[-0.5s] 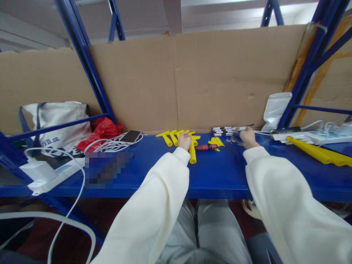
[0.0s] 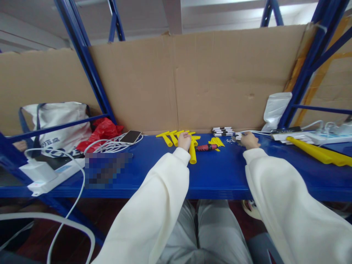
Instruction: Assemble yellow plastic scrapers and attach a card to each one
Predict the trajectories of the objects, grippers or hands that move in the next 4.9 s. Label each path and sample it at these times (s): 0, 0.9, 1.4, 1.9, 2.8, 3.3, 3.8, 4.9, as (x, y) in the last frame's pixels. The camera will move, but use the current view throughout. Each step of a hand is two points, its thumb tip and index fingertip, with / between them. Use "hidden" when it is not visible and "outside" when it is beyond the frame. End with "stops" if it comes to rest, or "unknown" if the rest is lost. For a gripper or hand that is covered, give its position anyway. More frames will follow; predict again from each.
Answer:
black and white card: (241, 136) (241, 136) (243, 134) (239, 128) (200, 131) (199, 128) (203, 123) (206, 124)
yellow plastic scraper: (193, 149) (193, 149) (193, 149) (193, 149) (193, 149) (193, 149) (193, 149) (184, 137)
right hand: (239, 137)/(240, 134) (234, 137)/(246, 140) (244, 137)/(246, 138) (244, 129)/(240, 125) (211, 130)/(208, 129) (208, 132)/(207, 129) (211, 129)/(213, 133) (215, 128)/(217, 131)

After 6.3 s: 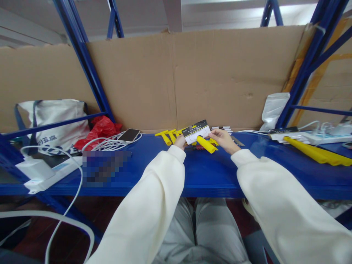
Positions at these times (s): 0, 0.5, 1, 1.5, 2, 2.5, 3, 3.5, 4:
black and white card: (196, 132) (198, 130) (202, 125) (200, 125) (202, 126) (201, 126) (204, 126) (212, 123) (261, 113)
yellow plastic scraper: (204, 143) (205, 147) (210, 145) (207, 147) (206, 149) (205, 148) (209, 150) (218, 147) (257, 135)
left hand: (192, 131)/(193, 132) (190, 130)/(195, 130) (192, 128)/(193, 132) (208, 142)/(201, 135) (208, 143)/(200, 134) (208, 143)/(200, 134) (210, 146)/(201, 132) (207, 145)/(200, 132) (205, 146)/(199, 133)
right hand: (206, 134)/(209, 137) (207, 132)/(210, 135) (211, 128)/(215, 132) (208, 130)/(212, 133) (209, 129)/(215, 131) (202, 136)/(208, 132) (202, 139)/(207, 135) (209, 137)/(205, 131) (251, 130)/(250, 121)

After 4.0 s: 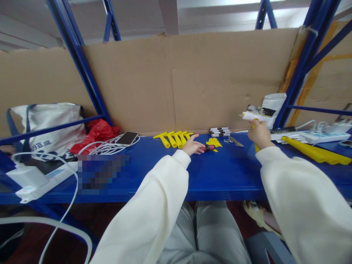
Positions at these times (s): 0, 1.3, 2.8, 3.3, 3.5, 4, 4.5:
black and white card: (260, 114) (277, 132) (271, 135) stops
yellow plastic scraper: (256, 136) (293, 144) (292, 149) stops
yellow plastic scraper handle: (188, 136) (188, 136) (188, 136) (188, 136) (191, 134) (204, 132) (207, 135)
left hand: (204, 147)/(198, 134) (204, 150)/(206, 145) (193, 145)/(194, 146) (194, 142)/(194, 138) (193, 136)/(194, 132) (197, 126)/(200, 128) (202, 131)/(194, 136)
right hand: (250, 130)/(249, 122) (279, 141)/(277, 139) (209, 145)/(208, 148) (208, 144)/(210, 148) (209, 139)/(209, 142) (213, 131)/(213, 133) (219, 130)/(220, 130)

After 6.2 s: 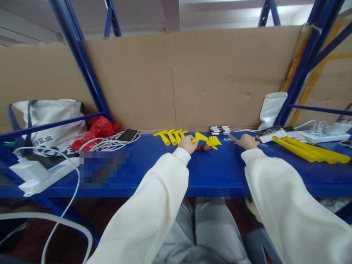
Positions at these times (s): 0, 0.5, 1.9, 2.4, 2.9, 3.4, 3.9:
metal scraper blade: (235, 139) (234, 134) (202, 134) (202, 134) (202, 134) (203, 137) (203, 137)
left hand: (197, 141)/(195, 140) (197, 141)/(195, 140) (197, 142)/(196, 141) (197, 142)/(199, 133) (197, 142)/(201, 134) stops
right hand: (230, 136)/(241, 138) (230, 134)/(235, 136) (204, 138)/(208, 140) (206, 139)/(208, 141) (205, 139)/(208, 141) (216, 142)/(215, 142) (212, 145)/(214, 145)

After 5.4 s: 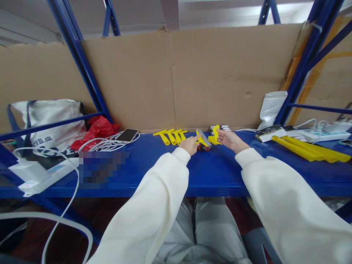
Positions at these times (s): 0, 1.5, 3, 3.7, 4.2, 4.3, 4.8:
yellow plastic scraper handle: (198, 140) (201, 142) (199, 142) (199, 142) (200, 143) (202, 144) (206, 145)
small yellow clamp plate: (216, 132) (208, 139) (205, 140) (205, 140) (206, 141) (208, 142) (212, 143)
small silver screw: hidden hidden hidden (226, 140) (220, 138) (214, 135) (209, 139)
left hand: (198, 143)/(200, 135) (202, 145)/(205, 137) (198, 144)/(201, 140) (199, 144)/(202, 141) (200, 146)/(203, 143) (201, 146)/(204, 144) (205, 147)/(208, 146)
right hand: (215, 130)/(216, 131) (203, 137)/(212, 135) (226, 143)/(226, 143) (227, 142)/(226, 143) (217, 137)/(218, 139) (214, 135)/(214, 138) (208, 136)/(210, 138)

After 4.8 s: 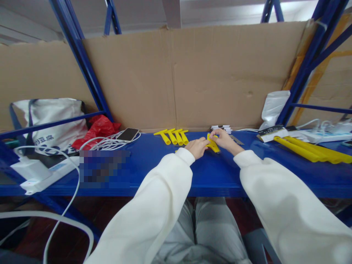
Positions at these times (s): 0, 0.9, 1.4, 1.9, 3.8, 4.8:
yellow plastic scraper handle: (207, 145) (201, 139) (200, 140) (199, 140) hidden (195, 149)
small yellow clamp plate: (213, 143) (206, 136) (205, 137) (204, 138) hidden (201, 134)
left hand: (206, 147)/(209, 146) (201, 142)/(203, 136) (198, 143)/(201, 133) (197, 144)/(200, 134) unknown
right hand: (210, 135)/(211, 138) (207, 138)/(209, 141) (206, 139)/(210, 142) (230, 134)/(228, 135) (225, 135)/(222, 137) (206, 139)/(209, 140)

